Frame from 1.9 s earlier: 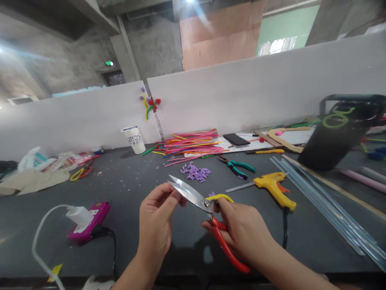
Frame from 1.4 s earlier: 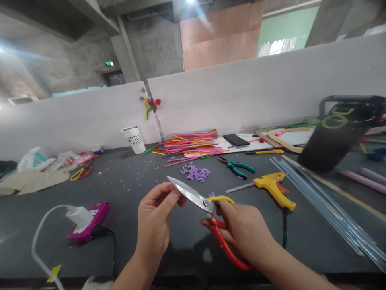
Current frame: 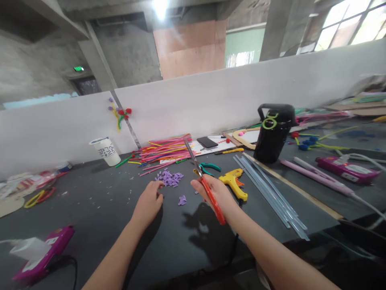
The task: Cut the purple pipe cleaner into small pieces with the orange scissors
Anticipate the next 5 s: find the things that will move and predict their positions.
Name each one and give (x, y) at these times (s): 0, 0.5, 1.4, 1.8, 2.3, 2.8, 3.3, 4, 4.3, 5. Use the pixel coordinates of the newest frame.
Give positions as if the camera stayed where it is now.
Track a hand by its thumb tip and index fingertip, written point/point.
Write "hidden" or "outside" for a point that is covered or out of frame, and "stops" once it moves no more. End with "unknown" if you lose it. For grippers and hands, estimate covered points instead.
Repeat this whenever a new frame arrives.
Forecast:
scissors with orange and yellow handles: (203, 178) (196, 186) (189, 188) (185, 195) (181, 201) (184, 196) (186, 195) (179, 207) (181, 208) (180, 222)
small purple pipe cleaner piece: hidden hidden (161, 200) (172, 210) (173, 215) (176, 214) (176, 211) (149, 196) (145, 196) (149, 205)
left hand: (162, 192)/(167, 189) (176, 185)/(179, 188) (163, 200)/(163, 197) (169, 206)/(173, 215) (177, 215)/(173, 225) (177, 218)/(178, 220) (178, 215)/(177, 216) (153, 197)/(151, 198) (148, 200)/(147, 199) (150, 207)/(150, 210)
right hand: (193, 183)/(203, 191) (187, 192)/(198, 195) (177, 200)/(180, 202) (175, 208)/(178, 211) (175, 214)/(178, 214) (176, 210)/(178, 210) (176, 208)/(177, 209) (179, 220)/(179, 214) (172, 219)/(183, 222) (171, 235)/(187, 238)

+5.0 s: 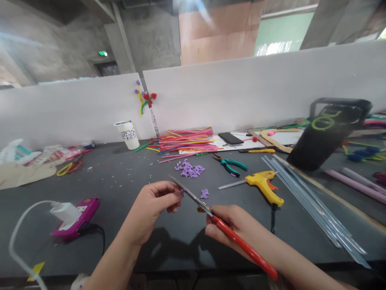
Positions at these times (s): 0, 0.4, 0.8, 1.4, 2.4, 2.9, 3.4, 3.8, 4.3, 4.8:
scissors with orange and yellow handles: (211, 215) (212, 218) (212, 218) (213, 218) (210, 220) (211, 220) (212, 205) (218, 195) stops
small purple pipe cleaner piece: (182, 192) (180, 194) (180, 195) (179, 195) (179, 195) (179, 195) (179, 192) (204, 205) (211, 208) (206, 202)
left hand: (182, 195)/(183, 197) (182, 198)/(183, 201) (181, 197)/(182, 201) (181, 197)/(182, 199) (180, 199)/(179, 201) (180, 198)/(179, 200) (180, 194)/(180, 196) (206, 208)/(207, 209) (212, 212)/(213, 211) (207, 202)/(206, 202)
right hand: (204, 228)/(219, 233) (206, 231)/(219, 237) (205, 233)/(218, 236) (205, 234)/(220, 231) (204, 235)/(219, 241) (204, 234)/(221, 240) (202, 215)/(216, 224) (205, 205)/(208, 207) (213, 206)/(214, 207) (208, 204)/(213, 205)

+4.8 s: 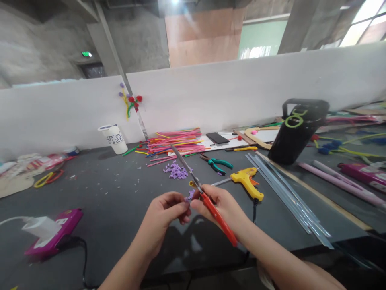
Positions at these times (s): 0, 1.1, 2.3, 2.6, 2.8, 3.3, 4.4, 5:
scissors with orange and yellow handles: (202, 193) (198, 208) (200, 206) (201, 194) (201, 188) (195, 201) (206, 194) (200, 192)
small purple pipe cleaner piece: (189, 203) (158, 186) (158, 185) (177, 195) (183, 198) (187, 199) (188, 204) (188, 203)
left hand: (190, 203)/(189, 204) (163, 189)/(162, 188) (162, 187)/(160, 189) (180, 199)/(177, 198) (185, 203)/(183, 201) (186, 200)/(185, 204) (189, 208)/(189, 207) (189, 206)/(190, 208)
right hand: (190, 206)/(197, 206) (190, 220)/(204, 211) (192, 214)/(206, 217) (185, 204)/(190, 211) (186, 198)/(190, 206) (190, 208)/(192, 208) (190, 205)/(192, 206) (191, 204)/(195, 205)

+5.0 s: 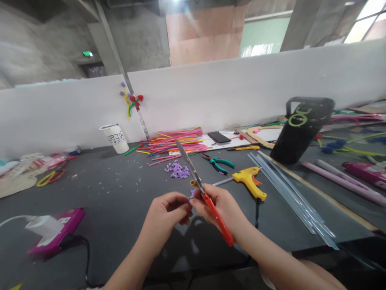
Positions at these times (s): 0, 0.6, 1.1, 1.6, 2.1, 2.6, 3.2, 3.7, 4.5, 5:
scissors with orange and yellow handles: (202, 192) (195, 207) (196, 206) (195, 206) (194, 207) (197, 202) (194, 205) stops
small purple pipe cleaner piece: (191, 202) (158, 184) (158, 184) (158, 186) (158, 186) (159, 181) (161, 184) (159, 184) (156, 185) (156, 185)
left hand: (191, 206)/(192, 207) (161, 188)/(160, 188) (161, 187)/(162, 187) (160, 188)/(160, 188) (159, 188)/(159, 186) (161, 185)/(163, 184) (161, 191)/(166, 190) (159, 190)/(165, 193) (156, 187)/(159, 187) (156, 187)/(159, 186)
right hand: (193, 204)/(197, 205) (193, 218)/(201, 210) (193, 216)/(203, 211) (192, 217)/(204, 215) (191, 216)/(206, 217) (190, 215)/(202, 208) (190, 215)/(203, 211) (189, 215)/(201, 211) (190, 217)/(202, 214) (190, 217)/(202, 215)

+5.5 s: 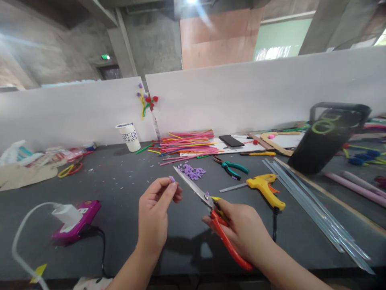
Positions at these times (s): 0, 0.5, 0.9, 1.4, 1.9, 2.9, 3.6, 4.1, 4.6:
scissors with orange and yellow handles: (212, 207) (220, 190) (220, 190) (219, 189) (214, 193) (213, 195) (210, 207) stops
small purple pipe cleaner piece: (175, 181) (206, 203) (200, 195) (211, 209) (208, 203) (188, 188) (178, 185) stops
left hand: (174, 186)/(176, 182) (205, 207)/(209, 213) (202, 200)/(203, 203) (211, 209)/(213, 214) (205, 208)/(207, 211) (191, 191)/(190, 192) (181, 188)/(181, 189) stops
right hand: (206, 215)/(220, 221) (207, 201)/(209, 205) (208, 202)/(211, 205) (209, 203)/(211, 204) (209, 204)/(211, 206) (208, 204)/(214, 203) (208, 214)/(218, 212) stops

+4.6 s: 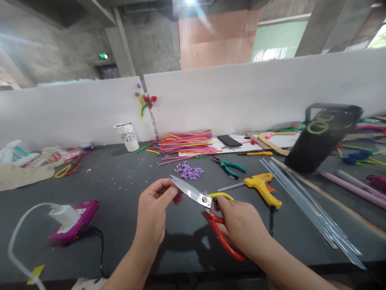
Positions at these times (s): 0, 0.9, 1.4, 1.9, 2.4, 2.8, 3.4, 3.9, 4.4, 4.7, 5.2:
scissors with orange and yellow handles: (208, 205) (214, 202) (208, 204) (208, 204) (207, 204) (207, 205) (211, 203) (216, 191) (212, 194) (213, 194) (211, 206)
small purple pipe cleaner piece: (176, 185) (185, 187) (181, 188) (178, 189) (179, 189) (179, 189) (182, 190) (205, 202) (207, 206) (205, 203) (182, 189)
left hand: (178, 186)/(178, 186) (187, 189)/(187, 191) (183, 195)/(186, 193) (179, 193)/(181, 189) (180, 193)/(184, 192) (181, 193)/(184, 192) (182, 190)/(182, 190) (199, 209)/(204, 213) (202, 210)/(206, 212) (202, 207)/(206, 210) (184, 191)/(185, 190)
right hand: (207, 214)/(217, 211) (206, 207)/(214, 211) (204, 212)/(215, 209) (206, 213)/(215, 207) (206, 213)/(216, 209) (205, 213)/(215, 210) (206, 211)/(218, 213) (207, 203)/(208, 204) (211, 207)/(210, 207) (207, 203)/(209, 205) (205, 219)/(216, 210)

